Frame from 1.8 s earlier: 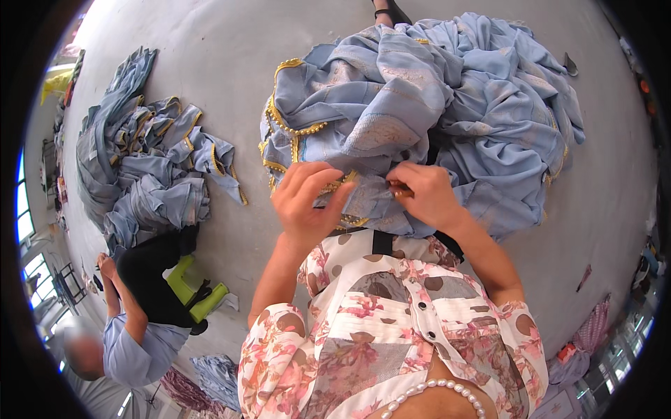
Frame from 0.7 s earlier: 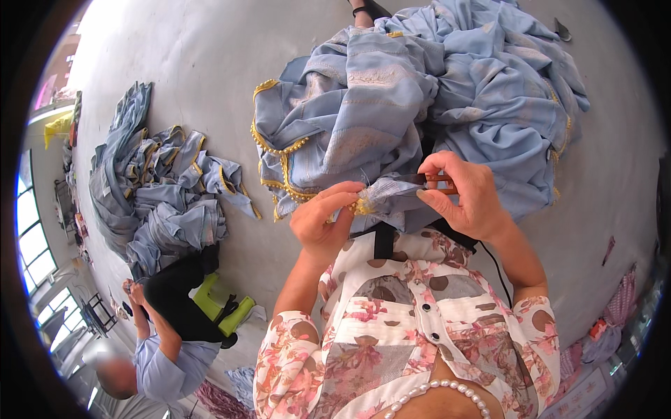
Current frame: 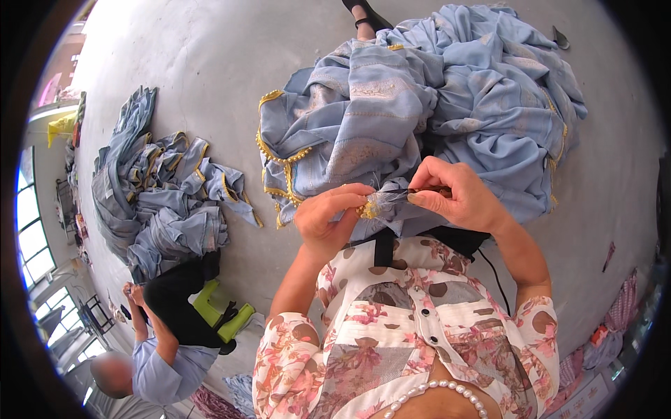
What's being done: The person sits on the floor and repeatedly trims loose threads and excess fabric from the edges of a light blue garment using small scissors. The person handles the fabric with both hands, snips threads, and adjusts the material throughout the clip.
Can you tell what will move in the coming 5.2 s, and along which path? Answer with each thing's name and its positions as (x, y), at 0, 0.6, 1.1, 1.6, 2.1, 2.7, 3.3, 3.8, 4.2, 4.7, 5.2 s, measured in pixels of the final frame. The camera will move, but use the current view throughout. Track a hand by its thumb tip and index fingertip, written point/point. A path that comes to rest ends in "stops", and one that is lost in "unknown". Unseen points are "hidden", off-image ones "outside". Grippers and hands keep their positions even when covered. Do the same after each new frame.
small thread scissors: (415, 192) (405, 200) (408, 191) (428, 161) (425, 143) (403, 189) (414, 180) (397, 192) (418, 187) (426, 149) (428, 140)
light blue garment with gold trim: (491, 147) (492, 148) (492, 147) (497, 152) (497, 151) (496, 151) (494, 152) (495, 154) (496, 157) (503, 158) (507, 159)
left hand: (355, 198)/(360, 199) (365, 201)/(366, 199) (359, 200)/(358, 195) (359, 198)/(356, 194) (359, 198)/(353, 190) (362, 199)/(350, 197) (362, 200)/(347, 197) (365, 200)/(353, 198) (367, 187)/(357, 182) (393, 180)/(385, 177) (402, 176)/(398, 163)
right hand: (409, 203)/(418, 193) (404, 204)/(414, 193) (406, 201)/(416, 188) (407, 180)/(414, 167) (403, 154)/(413, 145) (399, 192)/(404, 190) (400, 189)/(404, 184) (393, 198)/(399, 188) (389, 202)/(400, 173) (402, 154)/(408, 155) (406, 145)/(413, 149)

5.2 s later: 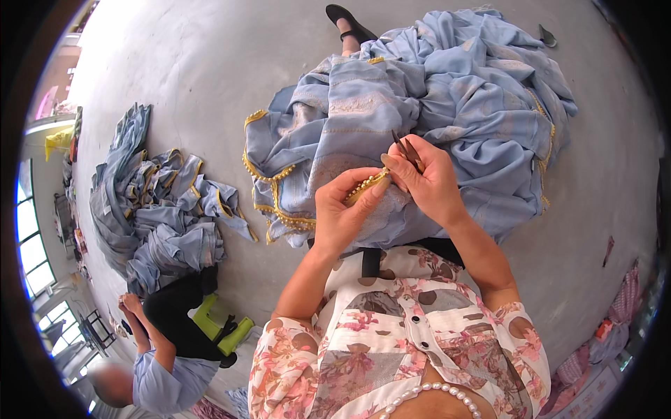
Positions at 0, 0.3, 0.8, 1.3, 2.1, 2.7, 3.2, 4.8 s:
small thread scissors: (407, 153) (419, 173) (406, 182) (401, 180) (461, 164) (512, 141) (404, 176) (402, 189)
light blue garment with gold trim: (489, 166) (486, 163) (488, 163) (489, 162) (494, 173) (534, 137) stops
light blue garment with gold trim: (348, 124) (348, 124) (348, 124) (348, 124) (348, 124) (348, 124) (341, 142) (357, 131)
left hand: (383, 189)/(379, 176) (372, 187)/(371, 176) (381, 194)/(382, 187) (372, 187)/(373, 177) (353, 140)/(356, 125) (273, 176)/(259, 165) (293, 168)/(280, 163) (203, 150)/outside
right hand: (385, 159)/(393, 163) (406, 177)/(411, 170) (396, 190)/(412, 179) (398, 184)/(404, 180) (448, 165)/(455, 142) (492, 141)/(502, 121) (401, 176)/(399, 172) (405, 188)/(406, 182)

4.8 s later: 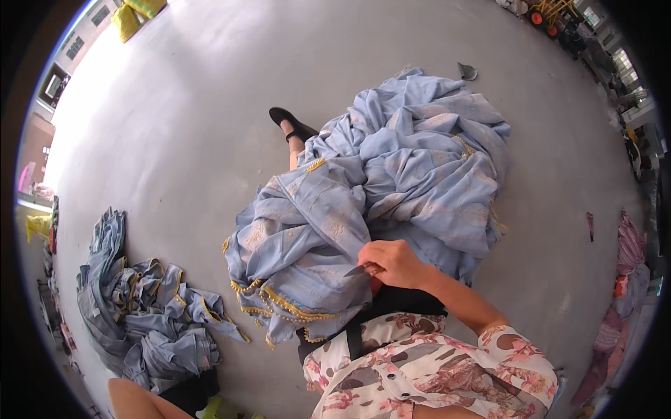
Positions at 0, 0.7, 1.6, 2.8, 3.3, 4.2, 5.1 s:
small thread scissors: (363, 269) (445, 191) (384, 245) (396, 194) (368, 231) (513, 161) (330, 203)
light blue garment with gold trim: (312, 230) (326, 217) (315, 213) (316, 211) (316, 208) (348, 204) (329, 229)
left hand: (224, 290)/(262, 226) (360, 266)/(348, 240) (357, 233)/(354, 237) (362, 240)/(361, 226) (352, 238)/(350, 226) (230, 253)/(221, 248) (363, 288)/(362, 283)
right hand: (366, 268)/(364, 263) (428, 194)/(429, 193) (381, 235)/(372, 219) (375, 205)/(379, 200) (373, 233)/(378, 229) (505, 153)/(503, 153) (334, 206)/(336, 190)

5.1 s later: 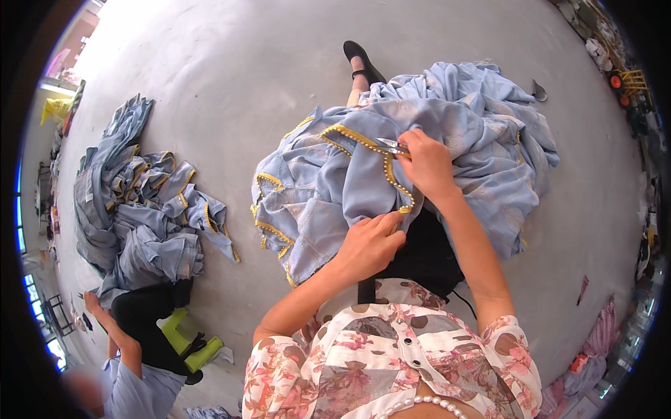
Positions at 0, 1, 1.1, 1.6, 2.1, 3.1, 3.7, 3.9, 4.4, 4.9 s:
small thread scissors: (394, 148) (528, 174) (533, 176) (552, 193) (557, 170) (462, 208) (487, 202) (452, 199) (457, 193) (475, 188)
light blue garment with gold trim: (383, 173) (444, 168) (441, 168) (484, 170) (473, 163) (477, 174) (495, 156) (502, 155) stops
left hand: (396, 244)/(398, 239) (385, 137)/(385, 132) (369, 111)/(371, 103) (401, 222)/(405, 215) (332, 218)/(325, 196) (413, 245)/(419, 208) (424, 192)/(427, 180) (430, 195)/(431, 184) (439, 201)/(440, 191) (437, 198)/(441, 187)
right hand: (397, 153)/(405, 138) (514, 164)/(511, 167) (519, 166)/(515, 168) (535, 184)/(541, 178) (549, 173)/(549, 166) (454, 211)/(457, 210) (468, 192)/(475, 177) (442, 200)/(450, 182) (447, 189)/(455, 183) (465, 184)/(465, 184)

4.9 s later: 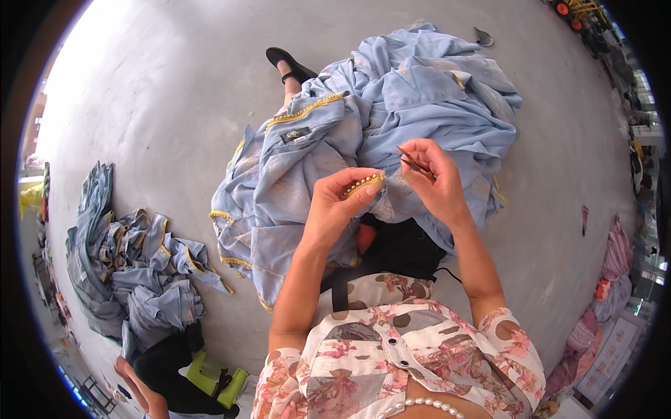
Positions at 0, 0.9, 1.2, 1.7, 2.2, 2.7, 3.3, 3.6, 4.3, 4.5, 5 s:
small thread scissors: (416, 164) (401, 181) (398, 184) (404, 169) (452, 133) (423, 156) (445, 152) (442, 156) (384, 136) (362, 119) (497, 180)
light blue garment with gold trim: (281, 189) (281, 189) (281, 189) (281, 189) (281, 189) (281, 189) (281, 189) (281, 189) (295, 190) (289, 198) (314, 196)
left hand: (377, 188)/(379, 175) (373, 190)/(375, 186) (370, 190)/(371, 185) (378, 156)/(379, 151) (378, 165)/(383, 163) (370, 143)/(384, 157) (372, 147)/(386, 160) (366, 135)/(382, 151) (287, 163)/(279, 152) (295, 198)/(287, 187) (344, 234)/(334, 226)
right hand: (402, 164)/(405, 163) (396, 183)/(406, 176) (391, 189)/(398, 181) (386, 179)/(388, 166) (434, 140)/(438, 145) (418, 165)/(427, 147) (422, 157)/(429, 143) (433, 150)/(437, 141) (373, 132)/(372, 128) (351, 128)/(351, 126) (471, 192)/(467, 170)

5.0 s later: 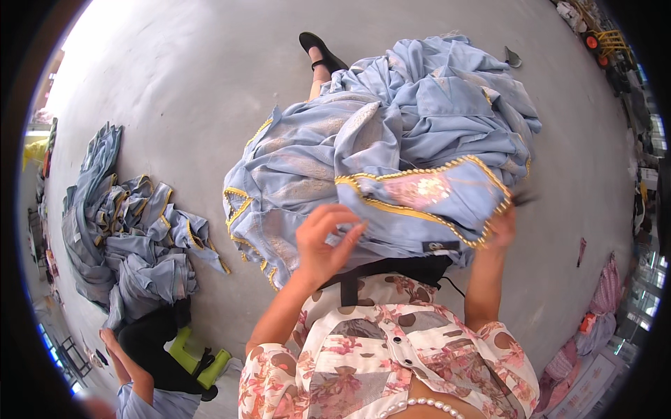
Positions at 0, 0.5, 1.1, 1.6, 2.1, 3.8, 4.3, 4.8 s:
small thread scissors: (518, 201) (532, 234) (479, 182) (524, 240) (517, 229) (491, 169) (448, 136) (497, 159)
light blue garment with gold trim: (346, 189) (373, 204) (380, 199) (386, 188) (391, 207) (384, 203) (391, 213) (366, 201)
left hand: (366, 231)/(358, 221) (384, 268)/(381, 260) (385, 270)/(384, 264) (415, 225)/(407, 218) (400, 183)/(398, 169) (353, 130)/(364, 114) (406, 185)/(397, 140) (352, 163)/(347, 153)
right hand: (493, 208)/(492, 186) (526, 226)/(527, 221) (479, 186)/(485, 174) (503, 233)/(510, 231) (501, 228)/(502, 226) (485, 167)/(490, 156) (423, 133)/(426, 131) (475, 150)/(478, 155)

